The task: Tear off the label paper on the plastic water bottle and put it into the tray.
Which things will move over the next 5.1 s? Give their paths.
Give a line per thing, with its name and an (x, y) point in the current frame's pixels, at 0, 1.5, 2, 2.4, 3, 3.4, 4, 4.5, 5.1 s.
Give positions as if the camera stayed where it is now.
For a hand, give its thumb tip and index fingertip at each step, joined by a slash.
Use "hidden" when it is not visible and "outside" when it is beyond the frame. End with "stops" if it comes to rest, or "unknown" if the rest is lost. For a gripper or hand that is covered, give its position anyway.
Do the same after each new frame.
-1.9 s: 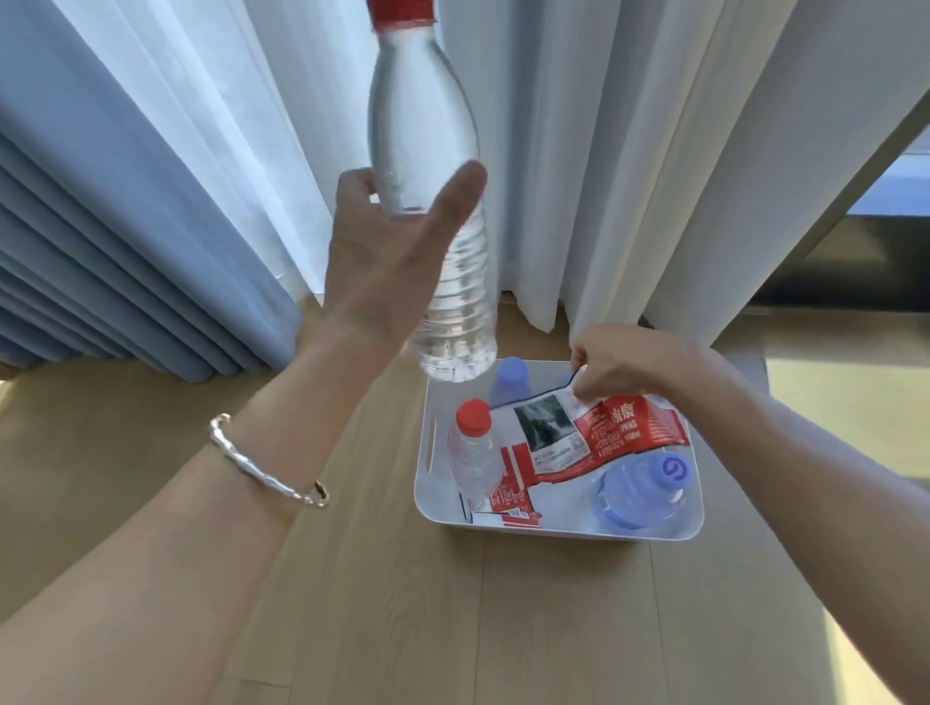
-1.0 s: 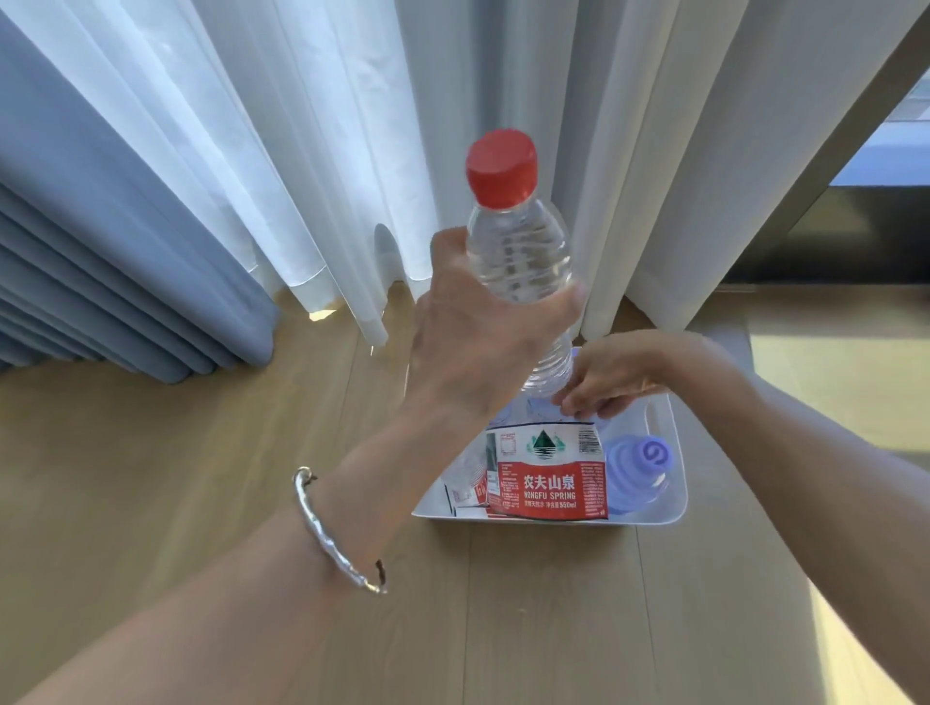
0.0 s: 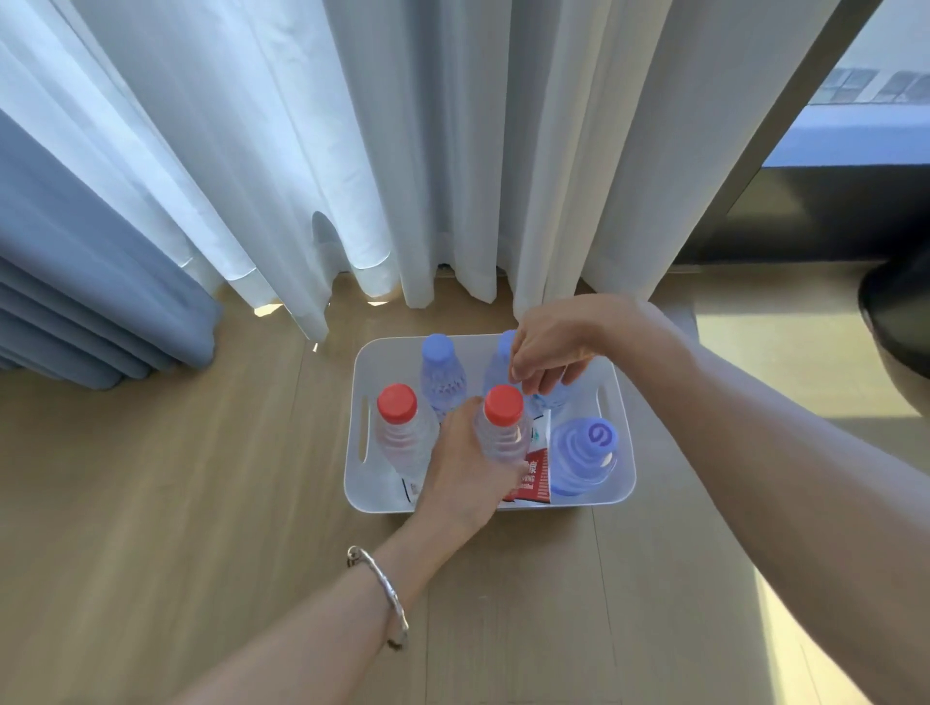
clear bottle with red cap: (503, 433) (494, 459) stops
Ganten bottle with purple cap: (584, 454) (497, 275) (382, 132) (346, 140) (323, 164) (384, 194) (466, 255) (521, 316) (573, 416)
blue and magenta Ganten label: hidden (504, 341) (392, 218) (403, 227) (497, 355) (486, 386) (579, 463) stops
left hand: (522, 443)/(510, 448) (557, 293)/(500, 220) (413, 102)/(385, 90) (395, 103)/(347, 111) (383, 145)/(316, 138) (448, 227)/(365, 175) (520, 298)/(471, 235) (557, 360)/(537, 319) (534, 377)/(547, 335)
right hand: (515, 373)/(516, 383) (441, 99)/(555, 98) (452, 107)/(366, 168) (417, 141)/(405, 161) (420, 192)/(429, 257) (451, 369)/(464, 366) (465, 269)/(404, 230) (481, 296)/(482, 296) (547, 423)/(544, 384)

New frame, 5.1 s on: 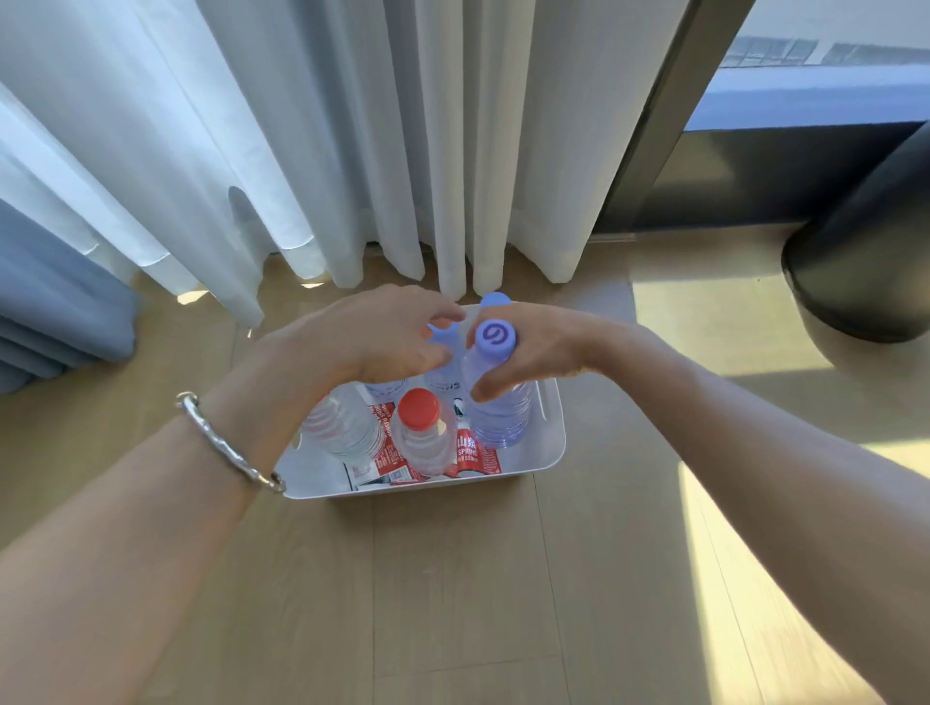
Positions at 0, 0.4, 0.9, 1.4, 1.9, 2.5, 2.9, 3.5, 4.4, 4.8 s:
Ganten bottle with purple cap: (497, 385) (489, 409) stops
slim clear bottle with blue cap: (496, 305) (496, 305) (487, 337) (474, 260) (291, 129) (135, 151) (106, 133) (152, 143) (155, 152) (187, 181)
clear label with blue print: hidden hidden hidden (455, 297) hidden (99, 228) (35, 183) (108, 185) (110, 182) (137, 176)
left hand: (453, 349)/(469, 306) (459, 354)/(475, 331) (436, 320)/(442, 308) (456, 292)/(438, 225) (404, 225)/(374, 152) (298, 217)/(279, 203) (228, 125)/(239, 172) (246, 132)/(249, 177) (205, 122)/(232, 163) (271, 146)/(234, 179)
right hand: (469, 395)/(465, 355) (491, 427)/(476, 378) (453, 302)/(475, 266) (464, 223)/(459, 202) (299, 62)/outside (272, 197)/(264, 132) (247, 221)/(275, 174) (297, 186)/(297, 200) (259, 220)/(247, 225) (301, 205)/(283, 188)

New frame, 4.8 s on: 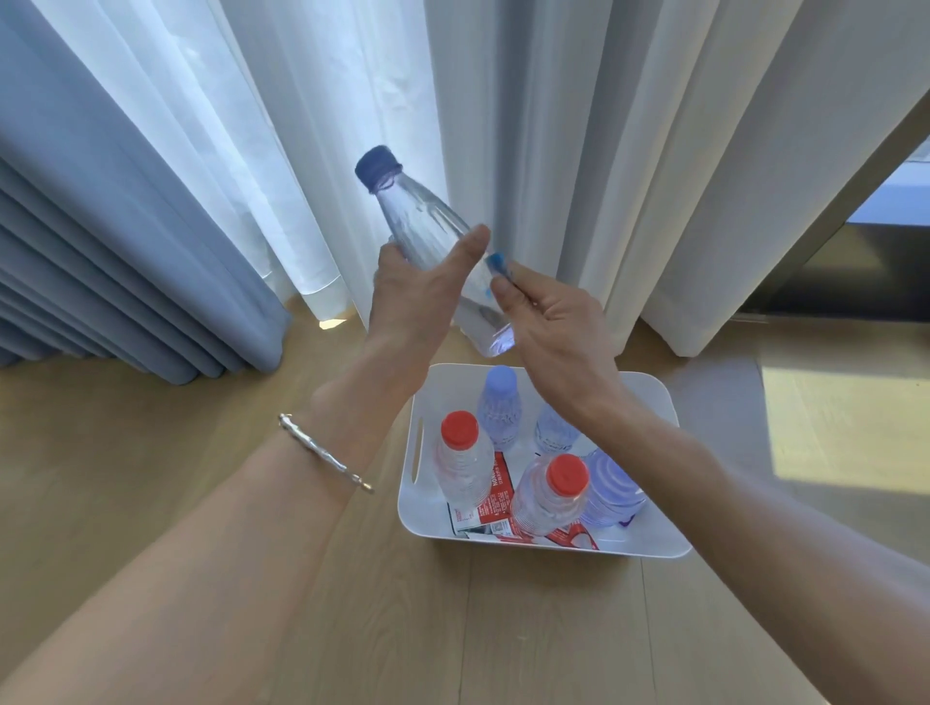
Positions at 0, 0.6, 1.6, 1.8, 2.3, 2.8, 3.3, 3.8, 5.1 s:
slim clear bottle with blue cap: (440, 254) (426, 273) (435, 291) (475, 308) (561, 341) (604, 336) (619, 336) (670, 316) hidden
slim clear bottle with blue cap: (555, 430) (555, 430) (555, 430) (555, 430) (555, 430) (555, 430) (555, 430) (555, 430) (566, 411)
clear label with blue print: (497, 276) (509, 282) (630, 267) (653, 321) (613, 348) (620, 393) stops
left hand: (482, 222)/(431, 242) (447, 234)/(396, 226) (441, 234)/(437, 244) (488, 265)/(479, 259) (592, 323)/(589, 305) (623, 321)/(621, 307) (634, 325)/(623, 307) (694, 337)/(647, 263) (536, 358)/(540, 322)
right hand: (499, 273)/(480, 255) (517, 261)/(500, 280) (623, 249)/(602, 268) (632, 320)/(627, 326) (596, 359)/(596, 356) (609, 412)/(601, 389) (636, 333)/(634, 351) (608, 232)/(620, 247) (561, 406)/(566, 383)

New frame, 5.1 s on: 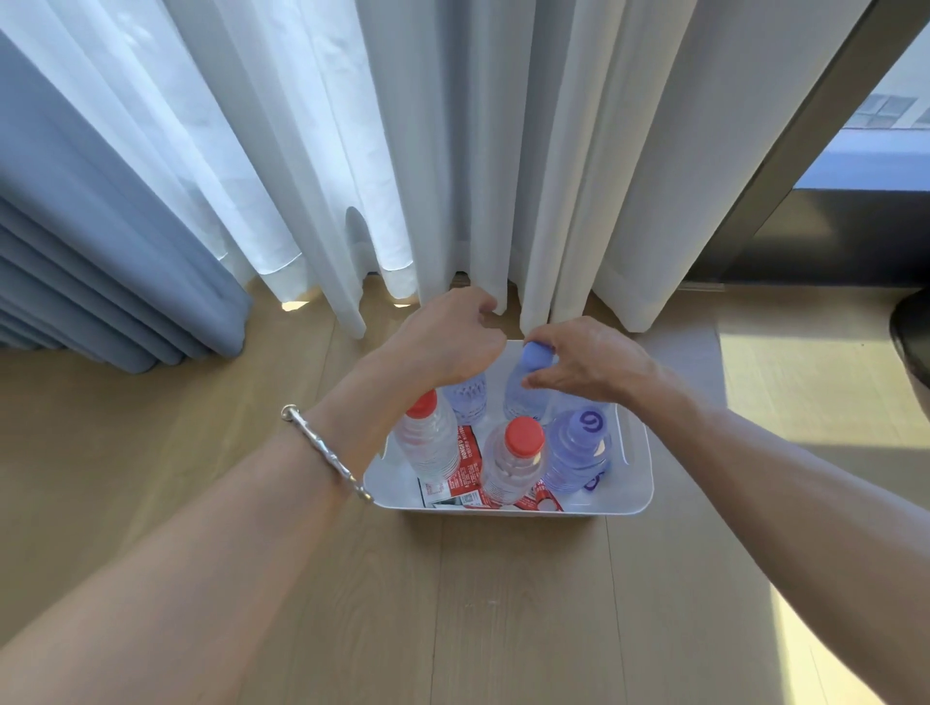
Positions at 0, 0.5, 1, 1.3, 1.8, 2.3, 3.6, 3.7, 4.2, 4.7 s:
slim clear bottle with blue cap: (529, 381) (510, 270) (543, 281) (526, 293) (398, 224) (414, 204) (362, 181) (357, 179) (388, 179) (369, 241)
clear label with blue print: hidden (511, 341) (536, 361) (525, 368) (428, 279) (437, 272) (435, 224) (433, 222) (462, 222) (415, 228)
left hand: (491, 325)/(496, 290) (533, 299)/(539, 307) (599, 271)/(596, 268) (590, 268)/(569, 294) (423, 172)/(401, 213) (453, 190)/(421, 202) (371, 148)/(370, 169) (371, 146)/(366, 165) (382, 142)/(394, 162) (399, 181)/(371, 210)
right hand: (522, 374)/(527, 352) (480, 170)/(474, 136) (580, 76)/(526, 121) (573, 91)/(505, 154) (434, 210)/(419, 240) (434, 222)/(421, 251) (474, 198)/(432, 237) (439, 207)/(407, 244) (474, 210)/(433, 229) (416, 222)/(405, 254)

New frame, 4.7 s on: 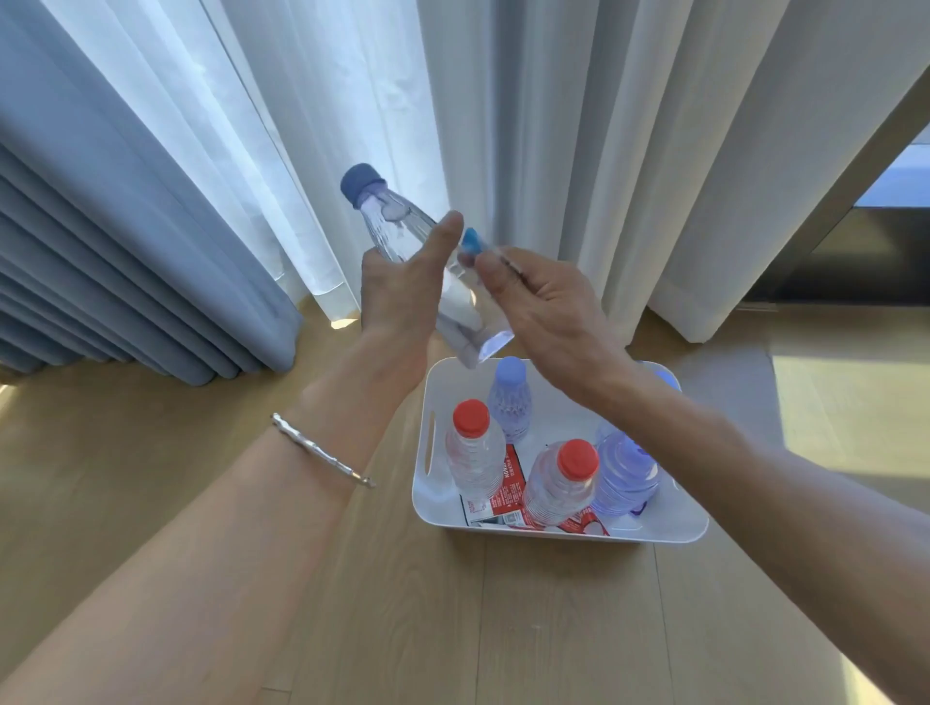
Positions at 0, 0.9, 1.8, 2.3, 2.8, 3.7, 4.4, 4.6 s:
slim clear bottle with blue cap: (429, 266) (437, 279) (500, 301) (530, 301) (517, 308) (594, 309) (577, 402) (579, 405)
clear label with blue print: (477, 254) (592, 270) (547, 336) (556, 365) (549, 370) hidden (540, 368) (540, 368)
left hand: (461, 210)/(429, 236) (428, 232)/(429, 238) (514, 281)/(508, 266) (536, 282)/(528, 271) (527, 289)/(520, 271) (599, 302)/(556, 265) (501, 383)/(502, 362) (496, 385)/(495, 373)
right hand: (479, 250)/(464, 278) (614, 252)/(586, 268) (539, 337)/(551, 352) (551, 392)/(545, 377) (552, 372)/(563, 376) (546, 231)/(556, 248) (557, 386)/(564, 365) (554, 396)/(563, 370)

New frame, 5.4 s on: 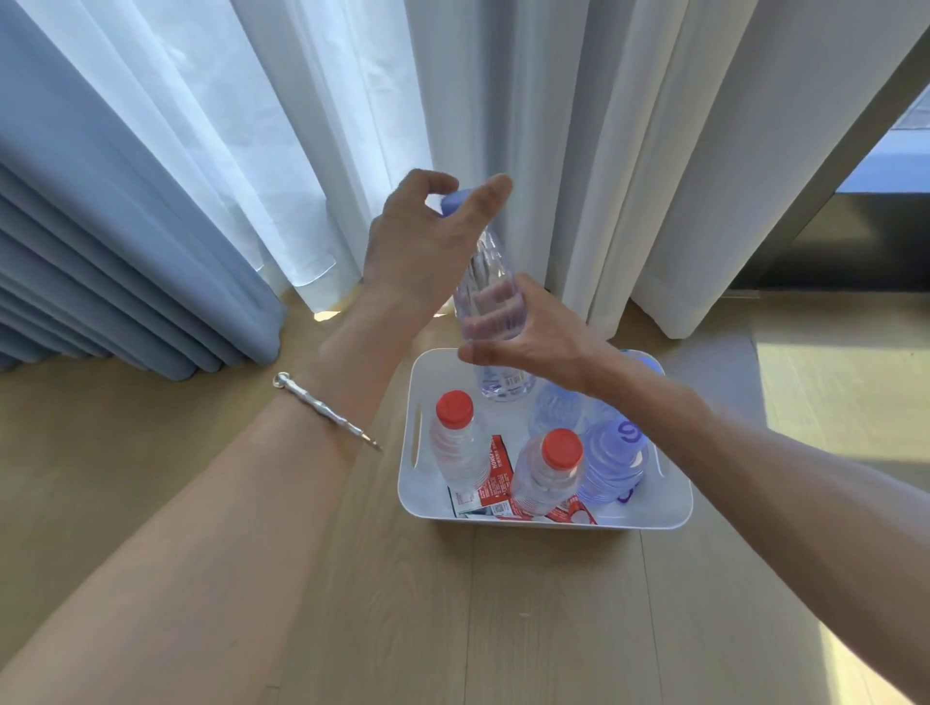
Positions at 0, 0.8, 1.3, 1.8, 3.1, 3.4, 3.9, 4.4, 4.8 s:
slim clear bottle with blue cap: (485, 291) (483, 255) (467, 255) (413, 241) (397, 235) (399, 235) (402, 241) (402, 255) (389, 253)
clear label with blue print: (498, 363) (487, 296) (475, 314) (436, 300) (425, 295) (430, 293) (427, 300) (464, 284) (447, 273)
left hand: (501, 169)/(465, 185) (486, 231)/(501, 250) (468, 230)/(475, 264) (428, 224)/(397, 233) (409, 218)/(383, 237) (404, 214)/(386, 233) (412, 225)/(392, 236) (370, 227)/(405, 256) (355, 220)/(396, 252)
right hand: (455, 355)/(477, 302) (512, 200)/(453, 243) (488, 205)/(452, 237) (421, 272)/(454, 273) (424, 287)/(418, 272) (461, 259)/(438, 271) (424, 288)/(441, 300) (486, 261)/(480, 276) (485, 245)/(420, 283)

